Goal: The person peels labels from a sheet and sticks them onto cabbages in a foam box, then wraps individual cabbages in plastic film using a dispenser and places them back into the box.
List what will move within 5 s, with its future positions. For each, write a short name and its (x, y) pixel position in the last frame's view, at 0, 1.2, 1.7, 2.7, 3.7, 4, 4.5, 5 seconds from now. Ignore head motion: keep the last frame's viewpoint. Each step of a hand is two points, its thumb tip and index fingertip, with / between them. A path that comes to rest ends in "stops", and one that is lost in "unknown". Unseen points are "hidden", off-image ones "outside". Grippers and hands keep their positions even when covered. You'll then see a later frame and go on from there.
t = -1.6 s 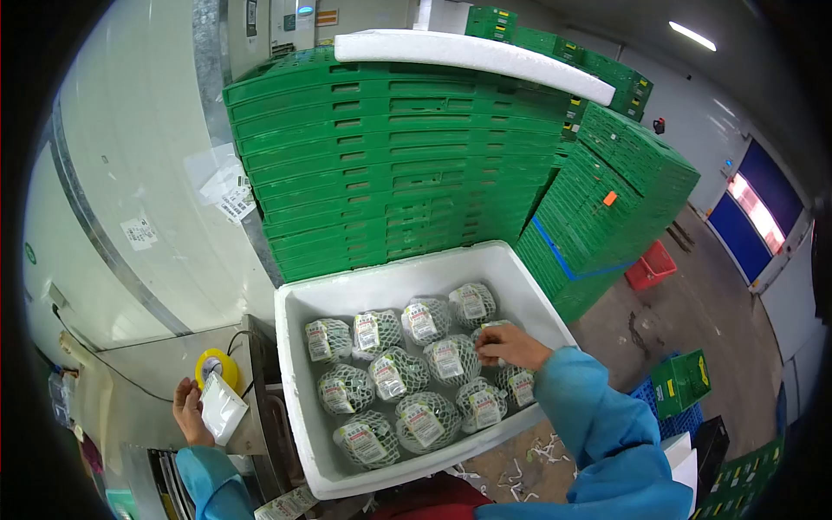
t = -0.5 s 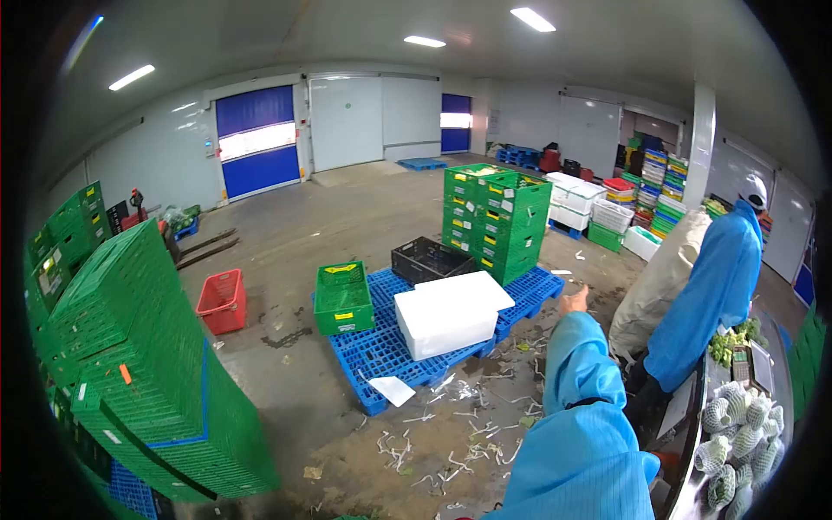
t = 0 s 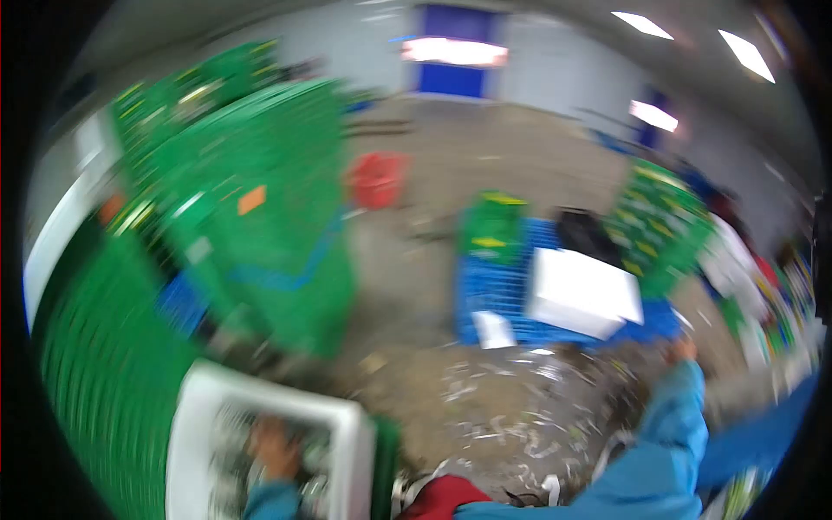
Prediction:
right hand: (671, 337)/(670, 338) outside unknown

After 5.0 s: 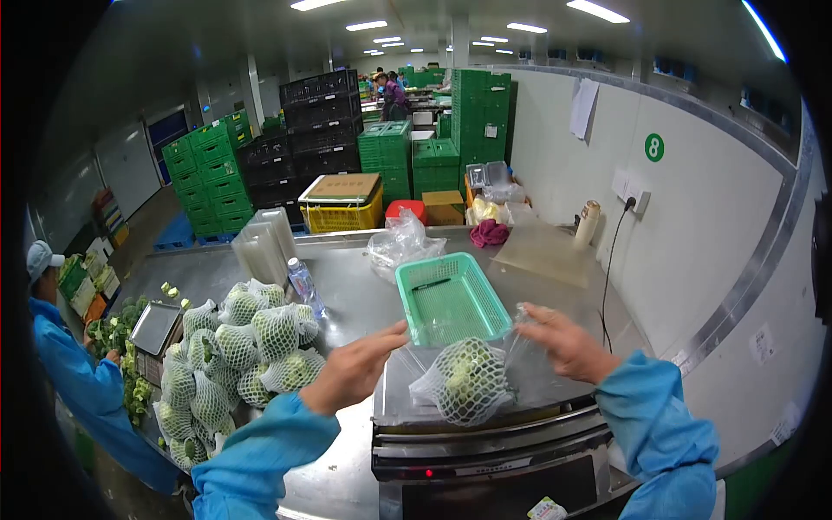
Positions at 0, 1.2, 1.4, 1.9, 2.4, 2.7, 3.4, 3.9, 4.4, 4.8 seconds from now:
cabbage in white foam net: (467, 381) (476, 443) outside (475, 504) (465, 505) (454, 512) outside outside outside outside
clear plastic wrapping film: (464, 346) (477, 432) (476, 511) (481, 490) (465, 505) hidden hidden hidden hidden hidden
left hand: (382, 362)/(397, 345) (449, 468)/(446, 413) outside/(447, 512) (407, 506)/(422, 514) (420, 502)/(413, 506) (430, 513)/(424, 511) outside outside outside outside
right hand: (555, 348)/(535, 328) (503, 462)/(505, 415) outside/(504, 515) (524, 495)/(521, 496) (506, 480)/(511, 478) (468, 494)/(458, 488) outside outside outside outside

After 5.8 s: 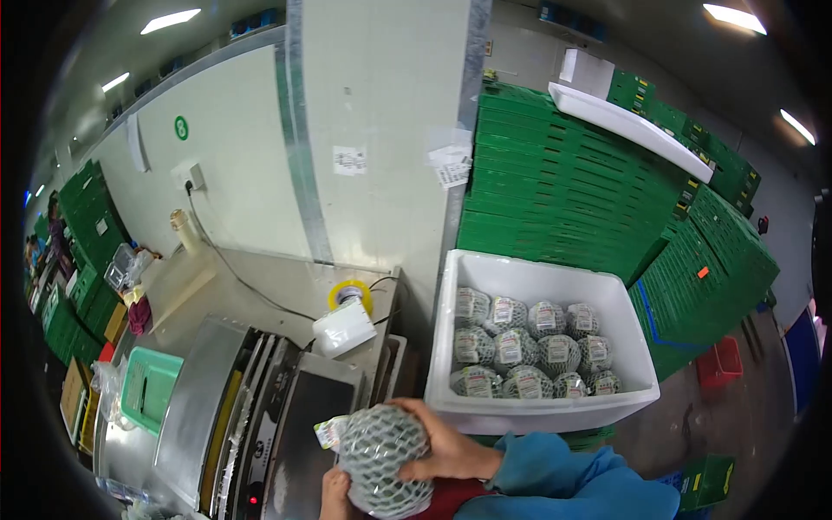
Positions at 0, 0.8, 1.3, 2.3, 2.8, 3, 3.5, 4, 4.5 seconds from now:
cabbage in white foam net: (385, 460) (477, 294) (479, 293) hidden hidden hidden (468, 299) stops
clear plastic wrapping film: hidden hidden hidden hidden hidden hidden hidden (234, 454) (215, 455)
left hand: (343, 468)/(359, 457) (478, 338)/(462, 311) (466, 349)/(450, 319) unknown
right hand: (401, 463)/(394, 404) (483, 285)/(493, 283) (493, 284)/(503, 278) (448, 252)/(451, 239) outside unknown

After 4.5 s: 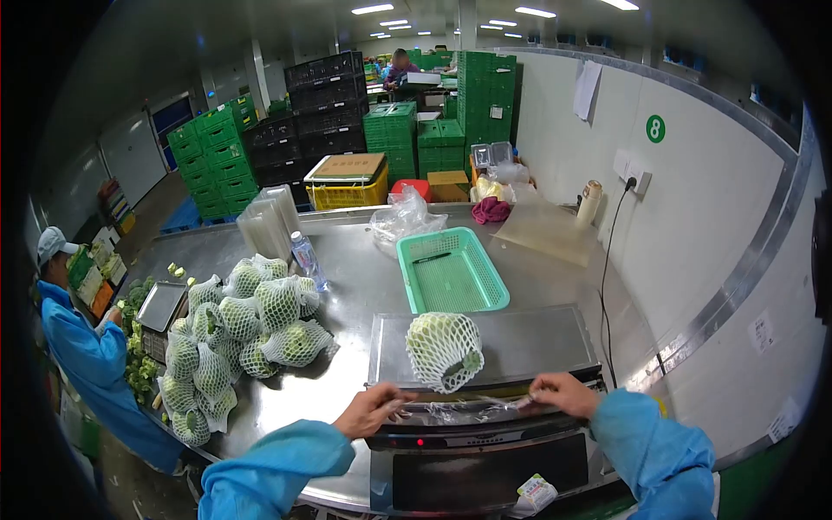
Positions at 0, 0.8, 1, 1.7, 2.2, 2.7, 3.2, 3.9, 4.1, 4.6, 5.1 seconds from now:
cabbage in white foam net: (445, 350) (445, 350) (445, 350) (454, 358) (465, 492) (454, 483) (452, 472) outside outside outside outside
clear plastic wrapping film: (462, 407) (444, 323) (448, 313) (452, 346) (468, 462) (473, 466) (458, 463) (430, 516) outside hidden hidden
left hand: (400, 404)/(406, 403) (398, 379)/(405, 317) (423, 379)/(414, 316) (438, 376)/(434, 321) (449, 479)/(454, 452) (421, 485)/(427, 470) (388, 459)/(384, 470) outside/(417, 515) outside outside outside
right hand: (533, 395)/(532, 398) (512, 308)/(478, 301) (527, 305)/(480, 288) (471, 361)/(460, 317) (494, 473)/(487, 481) (507, 456)/(498, 466) (513, 444)/(506, 454) outside/(413, 517) outside outside outside

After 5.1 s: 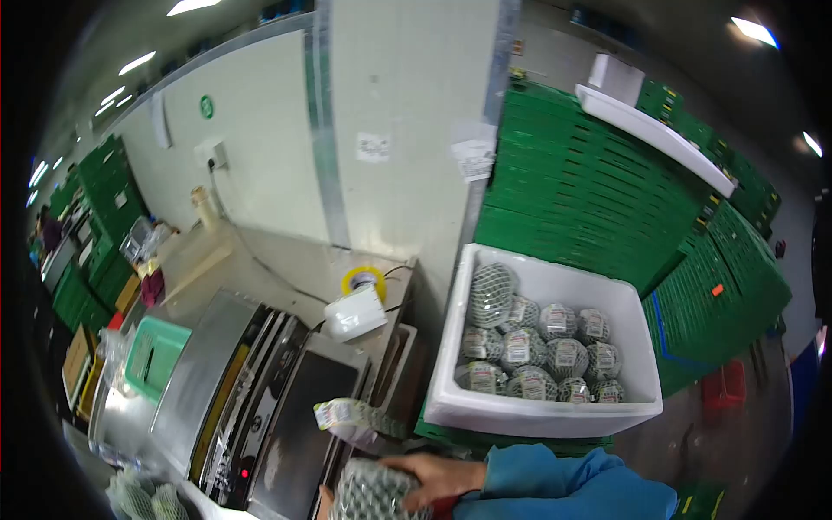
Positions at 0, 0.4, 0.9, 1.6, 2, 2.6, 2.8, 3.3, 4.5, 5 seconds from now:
cabbage in white foam net: (377, 494) (551, 296) (535, 294) hidden hidden hidden hidden (476, 327) stops
cabbage in white foam net: hidden hidden hidden hidden hidden outside outside (178, 398) (188, 392) (188, 392)
clear plastic wrapping film: hidden hidden hidden hidden hidden hidden hidden hidden (213, 424) (174, 402)
left hand: (363, 488)/(361, 467) (508, 323)/(503, 284) (503, 304)/(511, 278) (335, 385)/(309, 357) unknown
right hand: (402, 508)/(369, 469) (570, 295)/(566, 289) (545, 303)/(558, 289) (551, 256)/(547, 249) (249, 459)/(241, 455) outside outside (186, 392)/(186, 368) (236, 377)/(232, 380) unknown

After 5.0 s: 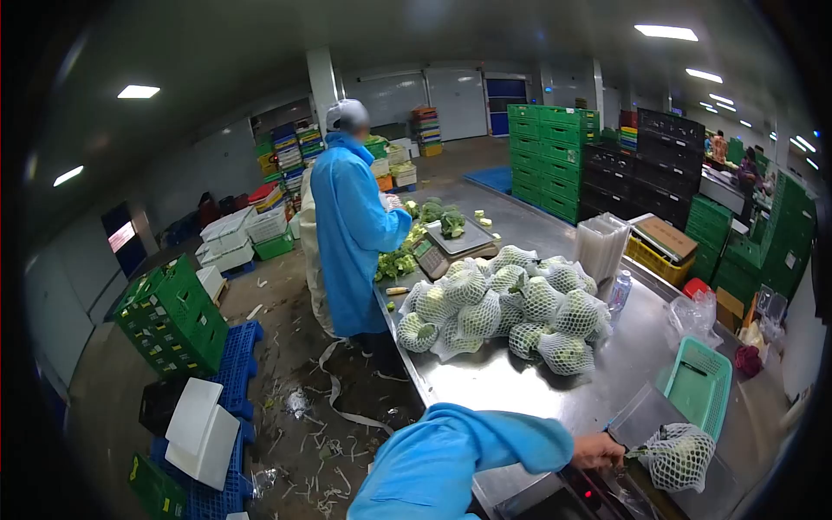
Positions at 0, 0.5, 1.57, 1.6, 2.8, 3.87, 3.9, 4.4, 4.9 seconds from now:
cabbage in white foam net: (677, 456) (677, 456) (680, 457) (679, 458) outside outside outside outside outside
clear plastic wrapping film: (683, 467) (726, 431) (687, 451) (686, 451) outside outside outside outside outside

